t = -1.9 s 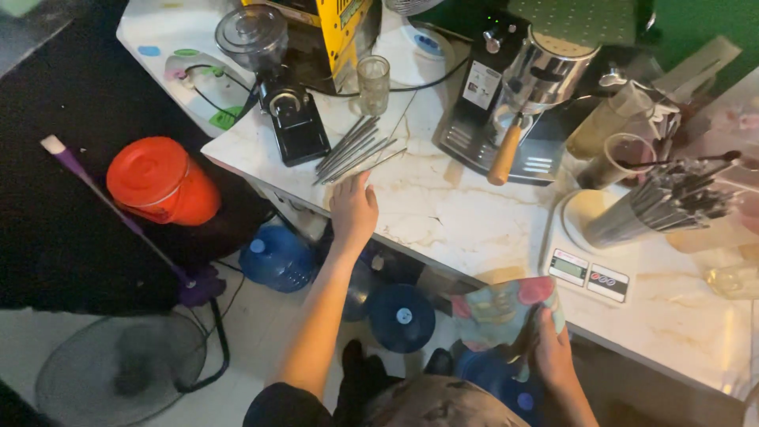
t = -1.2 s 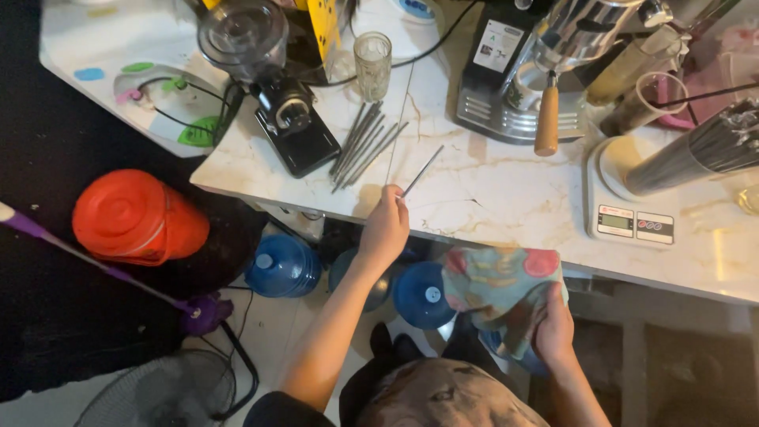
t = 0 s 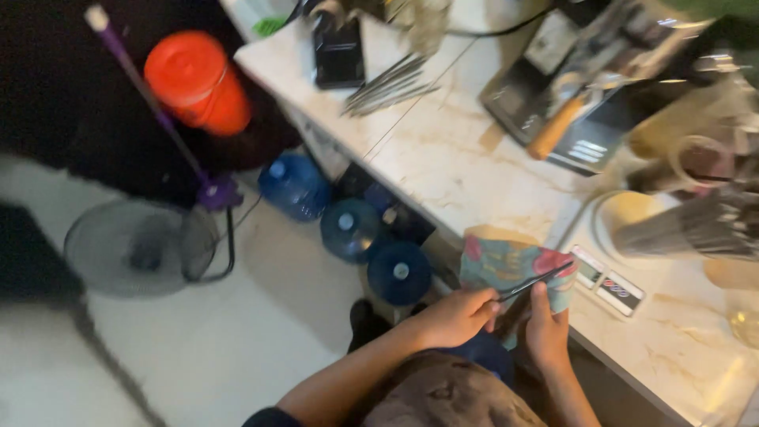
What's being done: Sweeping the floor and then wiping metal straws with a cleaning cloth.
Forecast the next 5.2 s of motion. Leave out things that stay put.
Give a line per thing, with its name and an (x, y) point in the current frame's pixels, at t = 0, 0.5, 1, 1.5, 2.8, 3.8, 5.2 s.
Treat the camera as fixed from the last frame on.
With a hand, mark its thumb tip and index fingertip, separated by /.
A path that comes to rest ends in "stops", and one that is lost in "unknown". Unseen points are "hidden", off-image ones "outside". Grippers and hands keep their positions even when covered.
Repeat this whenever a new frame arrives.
colorful patterned cleaning cloth: (516, 275) (513, 289) (443, 270) (405, 282) (563, 392) (570, 382) (473, 243)
metal straw: (531, 282) (480, 291) (387, 255) (374, 233) hidden hidden hidden
left hand: (497, 305)/(493, 311) (475, 308)/(474, 288) (386, 260)/(401, 251) (372, 228)/(394, 222) outside (626, 324)/(650, 291) (426, 258)/(433, 248)
right hand: (538, 285)/(541, 268) (498, 296)/(494, 282) (437, 282)/(435, 273) (403, 270)/(408, 258) (601, 419)/(598, 394) outside/(608, 389) (516, 255)/(501, 245)

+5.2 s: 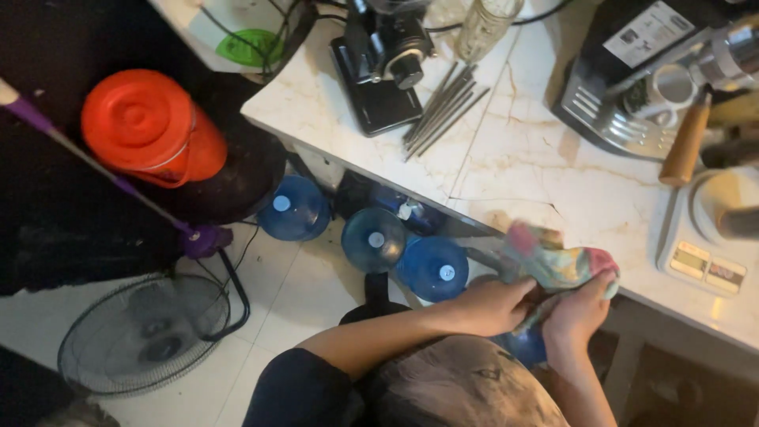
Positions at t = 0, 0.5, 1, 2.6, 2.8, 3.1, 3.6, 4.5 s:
colorful patterned cleaning cloth: (555, 263) (525, 314) (530, 347) outside outside outside (632, 426) (578, 356)
left hand: (530, 305)/(531, 290) (542, 316)/(545, 296) (529, 341)/(529, 331) unknown
right hand: (613, 276)/(587, 262) (524, 315)/(513, 306) (549, 343)/(534, 323) outside outside outside outside/(650, 424) (658, 380)/(617, 347)

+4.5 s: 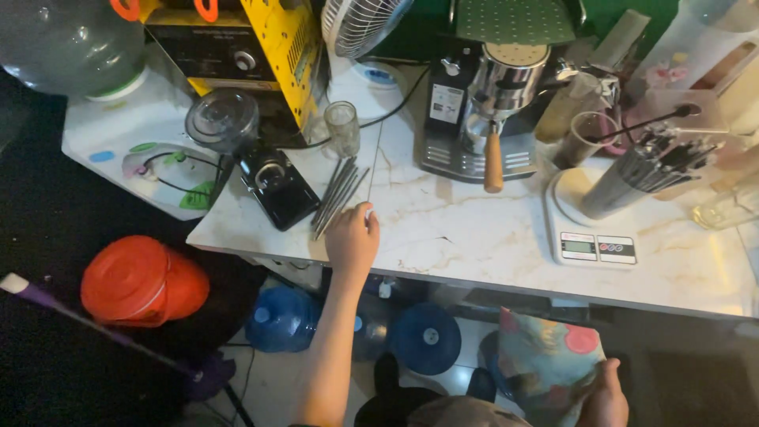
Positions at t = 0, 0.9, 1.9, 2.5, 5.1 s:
colorful patterned cleaning cloth: (548, 365) (487, 347) (504, 366) (628, 390) (531, 335)
metal straw: hidden (443, 252) (521, 310) (668, 90) hidden
left hand: (375, 216)/(371, 207) (423, 265)/(421, 256) (530, 316)/(537, 322) (684, 90)/(673, 73) (377, 187)/(370, 183)
right hand: (616, 358)/(577, 342) (551, 347)/(502, 330) (516, 349)/(515, 341) (694, 400)/(648, 372) (559, 321)/(545, 317)

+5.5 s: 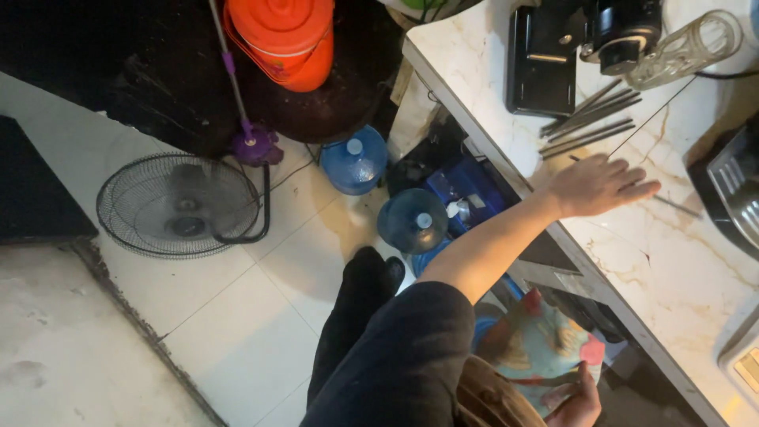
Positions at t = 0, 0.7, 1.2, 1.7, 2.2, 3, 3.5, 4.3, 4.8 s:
colorful patterned cleaning cloth: (548, 349) (490, 280) (410, 229) (419, 249) (562, 359) (582, 415) outside outside outside
metal straw: (638, 189) (478, 256) hidden hidden hidden (607, 393) outside hidden hidden
left hand: (629, 196)/(659, 184) (450, 264)/(447, 255) (385, 267)/(384, 270) (411, 292)/(410, 296) (525, 386)/(517, 366) (613, 391)/(610, 389) outside outside (637, 382)/(649, 385)
right hand: (587, 366)/(571, 353) (512, 276)/(493, 278) (444, 241)/(432, 262) (442, 250)/(437, 236) (569, 356)/(583, 336) (576, 416)/(598, 403) outside outside outside/(720, 401)

